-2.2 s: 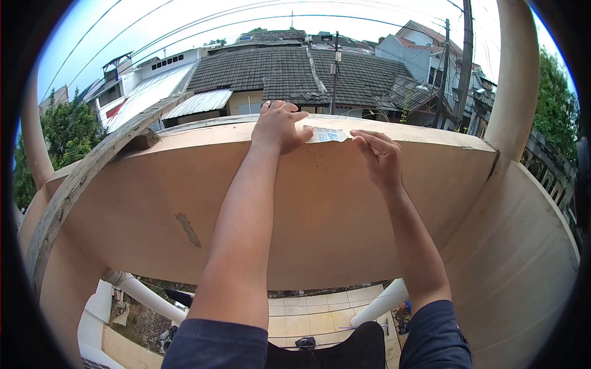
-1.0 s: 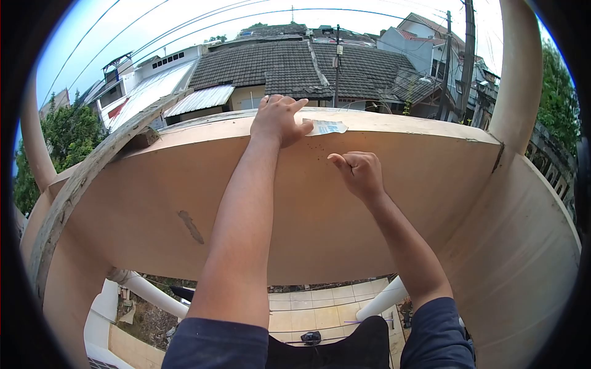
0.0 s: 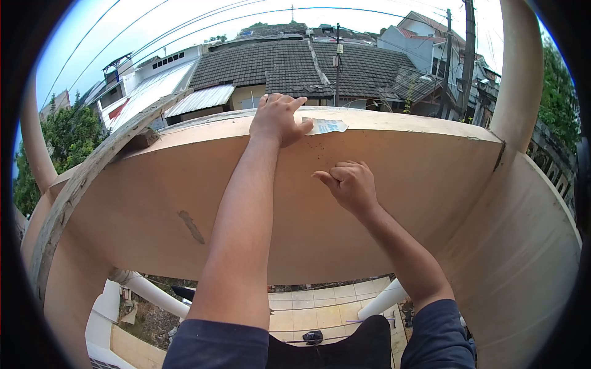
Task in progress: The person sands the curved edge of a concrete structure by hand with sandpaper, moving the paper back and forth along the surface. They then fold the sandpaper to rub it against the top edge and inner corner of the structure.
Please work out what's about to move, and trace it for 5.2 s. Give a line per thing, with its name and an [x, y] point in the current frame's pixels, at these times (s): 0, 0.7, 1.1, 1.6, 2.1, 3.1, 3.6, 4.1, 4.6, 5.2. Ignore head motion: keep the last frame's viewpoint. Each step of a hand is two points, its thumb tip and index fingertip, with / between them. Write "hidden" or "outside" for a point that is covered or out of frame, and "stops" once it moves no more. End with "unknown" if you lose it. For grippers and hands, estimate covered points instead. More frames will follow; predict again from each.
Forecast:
small grey sandpaper sheet with blue print: [327, 125] [328, 124] [326, 121] [332, 120] [369, 131] [349, 143] [364, 136] [333, 147] [356, 145] [360, 145]
left hand: [307, 121]/[301, 98] [307, 119]/[301, 99] [306, 117]/[300, 104] [302, 115]/[299, 104] [304, 116]/[296, 118] [303, 118]/[295, 113] stops
right hand: [314, 175]/[338, 184] [323, 146]/[310, 116] [309, 135]/[303, 102] [314, 142]/[309, 118] [332, 147]/[357, 120] [305, 164]/[339, 132] [322, 152]/[355, 124] [305, 180]/[318, 144] [321, 165]/[347, 134] [326, 160]/[355, 133]

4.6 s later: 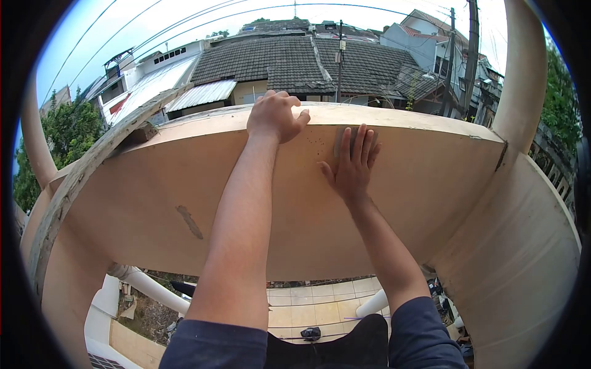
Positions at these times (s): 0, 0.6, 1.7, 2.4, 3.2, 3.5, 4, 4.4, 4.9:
small grey sandpaper sheet with blue print: [356, 141] [362, 141] [354, 136] [371, 133] [341, 137] [354, 133] [349, 136] [359, 131] [359, 141]
right hand: [320, 160]/[348, 129] [326, 155]/[356, 129] [336, 150]/[349, 124] [342, 149]/[352, 126] [332, 154]/[329, 133] [343, 148]/[344, 126] [340, 152]/[337, 131] [344, 151]/[343, 129] [350, 155]/[352, 134]

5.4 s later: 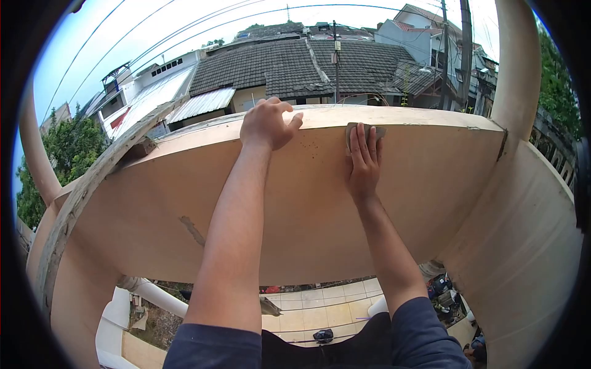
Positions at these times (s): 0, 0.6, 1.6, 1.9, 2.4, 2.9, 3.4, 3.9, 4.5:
small grey sandpaper sheet with blue print: [365, 136] [363, 138] [370, 134] [369, 136] [335, 139] [365, 137] [365, 133] [378, 130] [351, 143]
right hand: [343, 151]/[346, 130] [343, 154]/[346, 131] [345, 150]/[353, 129] [352, 151]/[358, 129] [328, 160]/[326, 139] [349, 151]/[354, 131] [344, 153]/[341, 133] [359, 142]/[369, 123] [342, 164]/[340, 144]

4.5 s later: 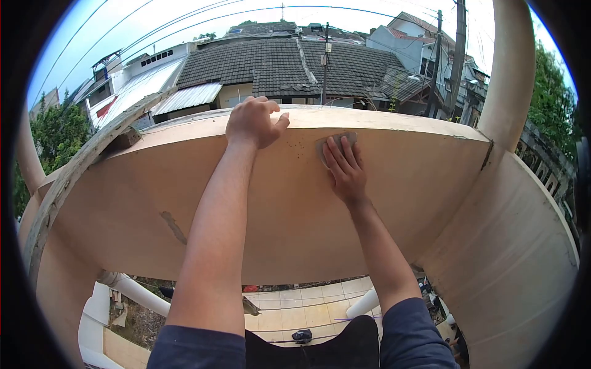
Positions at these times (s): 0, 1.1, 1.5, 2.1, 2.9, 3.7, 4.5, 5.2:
small grey sandpaper sheet with blue print: [337, 145] [337, 137] [333, 134] [341, 127] [332, 128] [318, 124] [311, 115] [306, 127]
left hand: [283, 116]/[274, 115] [296, 117]/[275, 112] [295, 117]/[274, 112] [290, 115]/[275, 115] [304, 128]/[278, 110] [302, 118]/[278, 106] [293, 123]/[280, 110] [297, 126]/[278, 111]
right hand: [326, 166]/[326, 145] [331, 155]/[331, 133] [327, 156]/[323, 134] [326, 141]/[328, 120] [299, 150]/[322, 116] [319, 155]/[306, 144] [299, 118]/[300, 97] [285, 136]/[306, 103]

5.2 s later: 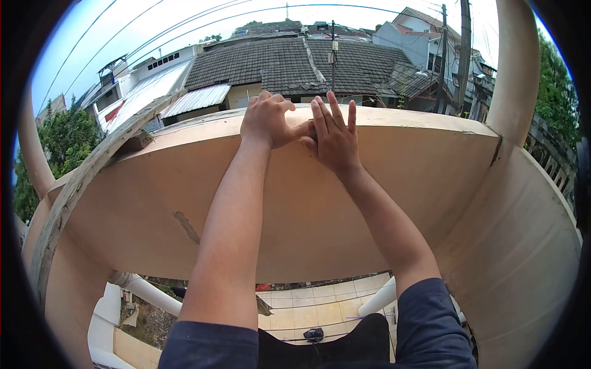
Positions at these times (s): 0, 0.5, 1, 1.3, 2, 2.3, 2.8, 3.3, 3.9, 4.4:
small grey sandpaper sheet with blue print: [318, 125] [328, 115] [321, 113] [364, 116] [358, 122] [334, 123] [333, 115] [323, 123] [329, 128] [335, 132]
left hand: [309, 125]/[289, 110] [306, 118]/[291, 112] [295, 103]/[288, 101] [294, 107]/[286, 99] [296, 106]/[285, 100] [295, 105]/[281, 100] [291, 104]/[280, 92] [311, 115]/[290, 78] [315, 131]/[298, 83] [314, 127]/[295, 88]
right hand: [298, 135]/[317, 102] [294, 134]/[316, 99] [289, 136]/[309, 107] [328, 124]/[349, 112] [333, 126]/[350, 108] [310, 124]/[324, 106] [308, 137]/[322, 107] [301, 131]/[312, 113] [293, 134]/[305, 116] [315, 127]/[339, 101]

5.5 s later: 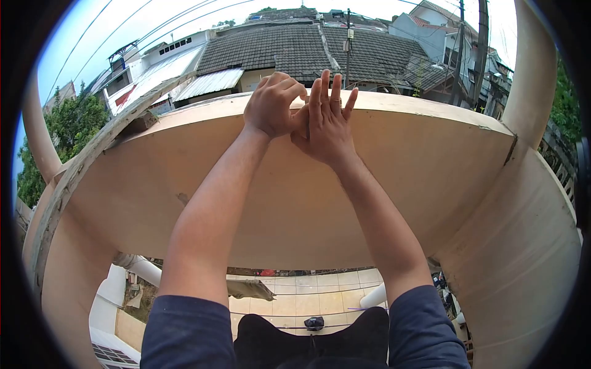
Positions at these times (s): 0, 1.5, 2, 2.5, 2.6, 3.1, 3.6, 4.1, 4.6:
small grey sandpaper sheet with blue print: [307, 118] [322, 112] [301, 104] [284, 112] [274, 113] [285, 100] [284, 104] [252, 105] [244, 110]
left hand: [311, 104]/[302, 98] [351, 146]/[336, 108] [324, 141]/[307, 100] [315, 139]/[297, 104] [302, 130]/[283, 97] [323, 127]/[292, 89] [308, 138]/[293, 97] [287, 127]/[261, 95] [276, 126]/[248, 96]
right hand: [295, 125]/[321, 79] [328, 98]/[334, 103] [315, 84]/[337, 86] [314, 85]/[343, 74] stops

